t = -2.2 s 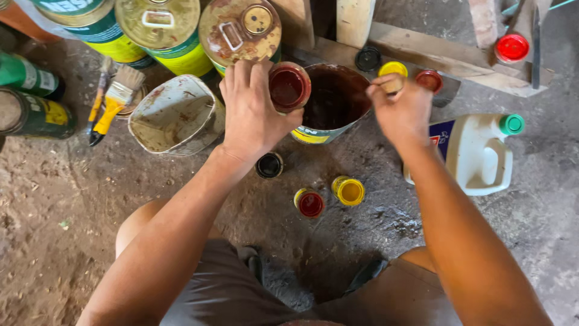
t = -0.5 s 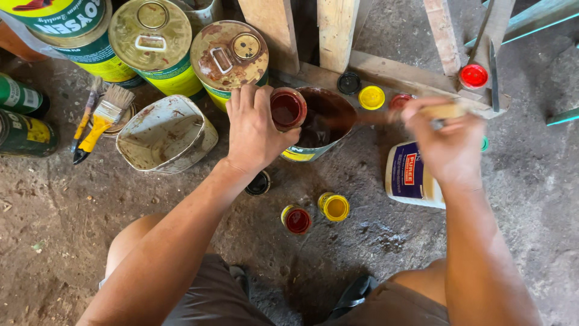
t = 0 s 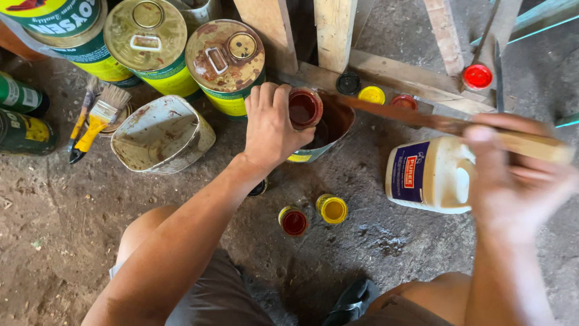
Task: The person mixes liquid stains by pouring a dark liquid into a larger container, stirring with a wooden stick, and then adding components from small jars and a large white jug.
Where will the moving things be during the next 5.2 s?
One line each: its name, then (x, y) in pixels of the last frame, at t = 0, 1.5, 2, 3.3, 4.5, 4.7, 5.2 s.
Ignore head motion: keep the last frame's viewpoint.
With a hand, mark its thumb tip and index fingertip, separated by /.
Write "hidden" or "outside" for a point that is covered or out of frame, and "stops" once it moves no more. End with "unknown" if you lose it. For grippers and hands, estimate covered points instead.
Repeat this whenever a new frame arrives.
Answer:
small jar of reddish-brown tint: (303, 109) (315, 113) (317, 114) (316, 115) (316, 118) (315, 117) (312, 113)
wooden stirring stick: (448, 126) (398, 151) (391, 148) (382, 161) (401, 147) stops
left hand: (307, 129)/(291, 88) (310, 133)/(307, 90) (312, 134)/(310, 90) (310, 134)/(308, 90) (310, 136)/(307, 93) (308, 135)/(306, 92) (306, 134)/(302, 90)
right hand: (476, 133)/(484, 126) (400, 156)/(413, 145) (398, 160)/(409, 149) (378, 173)/(386, 161) (404, 163)/(411, 153) (400, 161)/(410, 150) (398, 160)/(404, 148)

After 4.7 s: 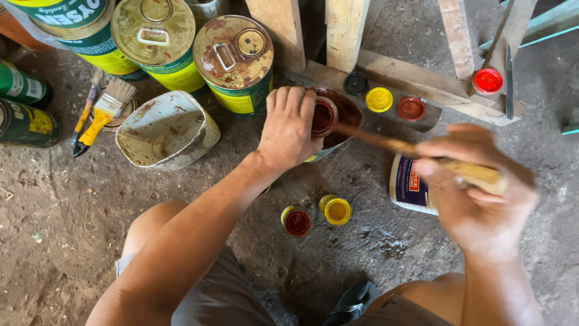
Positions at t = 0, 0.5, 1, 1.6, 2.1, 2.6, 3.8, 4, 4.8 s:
small jar of reddish-brown tint: (323, 117) (320, 113) (317, 112) (308, 106) (292, 120) (316, 186) (309, 190) stops
wooden stirring stick: (414, 151) (410, 153) (445, 116) (443, 109) (379, 121) (366, 121) (360, 125) (368, 117) (442, 139)
open green and yellow mixing can: (339, 127) (339, 127) (339, 127) (339, 127) (339, 127) (339, 127) (339, 127) (327, 127) (347, 134)
left hand: (315, 136)/(315, 92) (313, 134)/(311, 89) (317, 133)/(308, 89) (313, 125)/(297, 86) (291, 137)/(276, 99) (307, 205)/(311, 170) (304, 129)/(297, 165) (304, 142)/(303, 159) (305, 162)/(305, 177)
right hand: (411, 164)/(422, 154) (409, 164)/(416, 151) (517, 116)/(505, 117) (530, 115)/(517, 126) (397, 107)/(399, 108) (371, 114)/(375, 113) (361, 120)/(364, 116) (376, 111)/(380, 108) (461, 146)/(468, 145)

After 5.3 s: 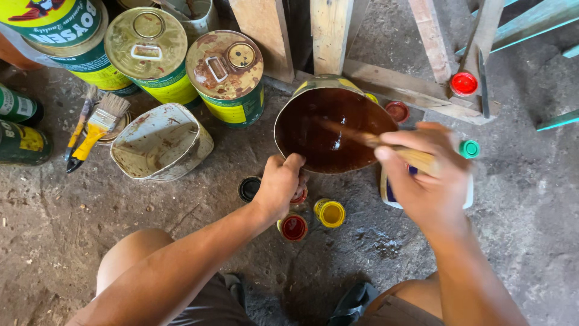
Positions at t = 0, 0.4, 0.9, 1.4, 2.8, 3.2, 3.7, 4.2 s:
wooden stirring stick: (375, 141) (369, 139) (371, 124) (374, 137) (434, 127) (481, 176) (486, 187) (481, 186)
open green and yellow mixing can: (333, 127) (326, 125) (321, 128) (334, 126) (351, 130) (365, 148) stops
left hand: (301, 159)/(298, 174) (299, 154)/(298, 166) (299, 152)/(301, 165) (303, 152)/(301, 166) (315, 160)/(313, 167) (318, 174)/(315, 187) stops
right hand: (382, 150)/(391, 146) (374, 133)/(380, 125) (369, 132)/(375, 121) (375, 131)/(378, 125) (446, 133)/(456, 130) (514, 183)/(529, 170) (521, 206)/(521, 196) (511, 198)/(518, 193)

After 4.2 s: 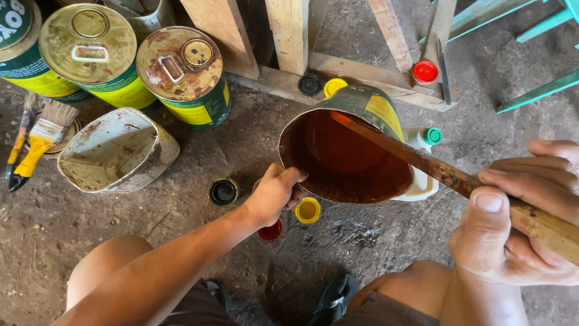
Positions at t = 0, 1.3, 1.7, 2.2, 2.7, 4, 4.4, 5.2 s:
wooden stirring stick: (457, 180) (345, 141) (355, 130) (344, 138) (336, 145) (341, 126) (336, 139) (369, 114)
open green and yellow mixing can: (346, 149) (296, 128) (291, 131) (284, 131) (282, 131) (284, 133) (284, 134) (276, 133)
left hand: (301, 174)/(298, 189) (279, 149)/(278, 165) (277, 150)/(280, 167) (278, 147)/(280, 164) (278, 148)/(279, 166) (280, 149)/(278, 164) (281, 150)/(281, 166) (265, 142)/(253, 168)
right hand: (485, 191)/(491, 185) (343, 135)/(348, 131) (352, 129)/(356, 122) (346, 133)/(348, 129) (335, 144)/(338, 136) (347, 134)/(349, 124) (338, 141)/(337, 132) (400, 105)/(403, 100)

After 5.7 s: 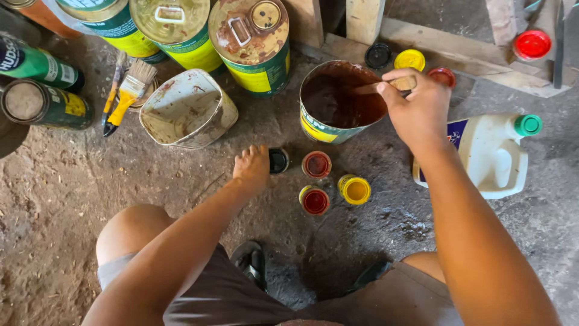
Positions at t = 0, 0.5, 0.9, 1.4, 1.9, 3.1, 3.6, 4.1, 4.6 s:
wooden stirring stick: (380, 87) (411, 91) (441, 98) (486, 152) (422, 158) (478, 92) (394, 107) (399, 102) (400, 101)
small jar of black tint: (277, 160) (272, 132) (282, 61) (308, 73) (326, 79) (287, 59) (278, 62) (283, 64) (288, 65)
left hand: (272, 186)/(261, 153) (280, 149)/(258, 119) (298, 90)/(262, 37) (309, 102)/(300, 27) (320, 106)/(332, 38) (302, 86)/(272, 15) (301, 91)/(269, 15) (303, 92)/(276, 17) (305, 92)/(281, 19)
right hand: (378, 88)/(384, 82) (402, 89)/(408, 83) (464, 92)/(469, 90) (530, 184)/(553, 176) (420, 194)/(442, 182) (550, 85)/(553, 93) (396, 103)/(398, 98) (395, 103)/(398, 98) (393, 99)/(396, 92)

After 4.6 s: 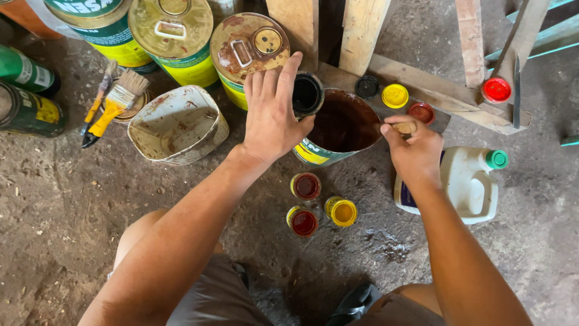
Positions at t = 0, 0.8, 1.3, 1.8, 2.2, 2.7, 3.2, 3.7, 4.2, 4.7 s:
wooden stirring stick: (391, 129) (376, 130) (379, 127) (388, 128) (376, 135) (432, 139) (462, 144) (442, 145) (445, 122) (443, 127)
small jar of black tint: (306, 94) (308, 97) (309, 98) (310, 98) (310, 99) (313, 101) (316, 102) (322, 105) (317, 100) (283, 91)
left hand: (309, 117)/(296, 52) (311, 121)/(299, 55) (313, 122)/(302, 55) (313, 122)/(304, 58) (311, 124)/(305, 59) (314, 126)/(308, 61) (313, 123)/(313, 62) (314, 125)/(322, 66) (314, 123)/(313, 61) (290, 112)/(262, 54)
right hand: (385, 126)/(387, 121) (379, 133)/(381, 124) (379, 132)/(381, 121) (384, 128)/(387, 123) (375, 136)/(379, 129) (458, 130)/(458, 130) (532, 178)/(531, 172) (472, 162)/(478, 154) (524, 134)/(518, 136) (514, 124)/(510, 128)

